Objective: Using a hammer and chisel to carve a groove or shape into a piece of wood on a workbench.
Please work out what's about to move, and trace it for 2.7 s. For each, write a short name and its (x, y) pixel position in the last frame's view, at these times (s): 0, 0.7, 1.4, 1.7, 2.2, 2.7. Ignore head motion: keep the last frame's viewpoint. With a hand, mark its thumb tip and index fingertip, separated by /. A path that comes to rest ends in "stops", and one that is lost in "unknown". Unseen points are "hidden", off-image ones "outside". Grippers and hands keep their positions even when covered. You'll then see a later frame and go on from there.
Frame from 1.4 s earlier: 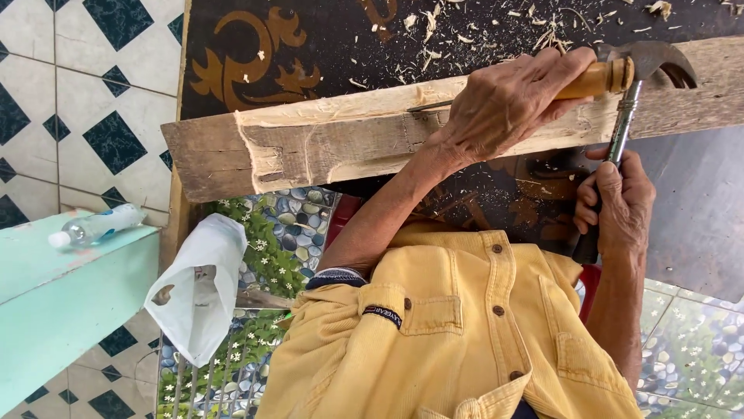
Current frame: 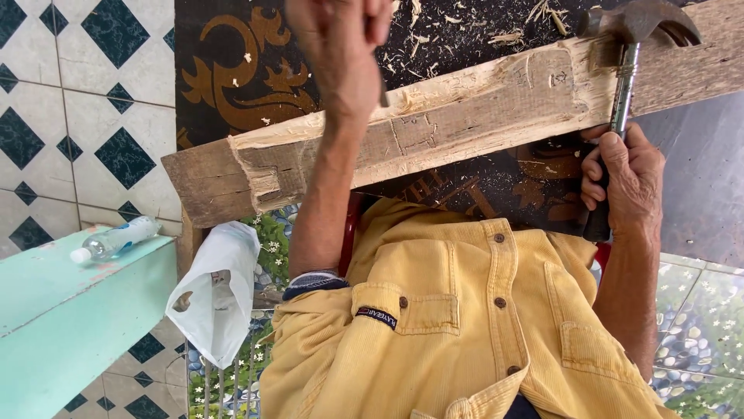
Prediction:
claw hammer: (622, 105) (620, 110) (626, 133) (647, 150) (675, 165) (652, 139)
wooden-handled chisel: (377, 58) (123, 190) (151, 214) (151, 244) (132, 229) (123, 226)
carved wooden plank: (453, 114) (453, 114) (458, 136) (448, 150) (439, 138) (436, 138)
left hand: outside/(367, 16) (149, 149)/(135, 185) (163, 187)/(174, 199) (159, 219)/(157, 211) (135, 207)/(137, 197) (121, 197)/(137, 194)
right hand: (606, 130)/(591, 138) (602, 132)/(592, 138) (605, 153)/(597, 157) (620, 163)/(620, 173) (633, 173)/(643, 176) (613, 159)/(645, 126)

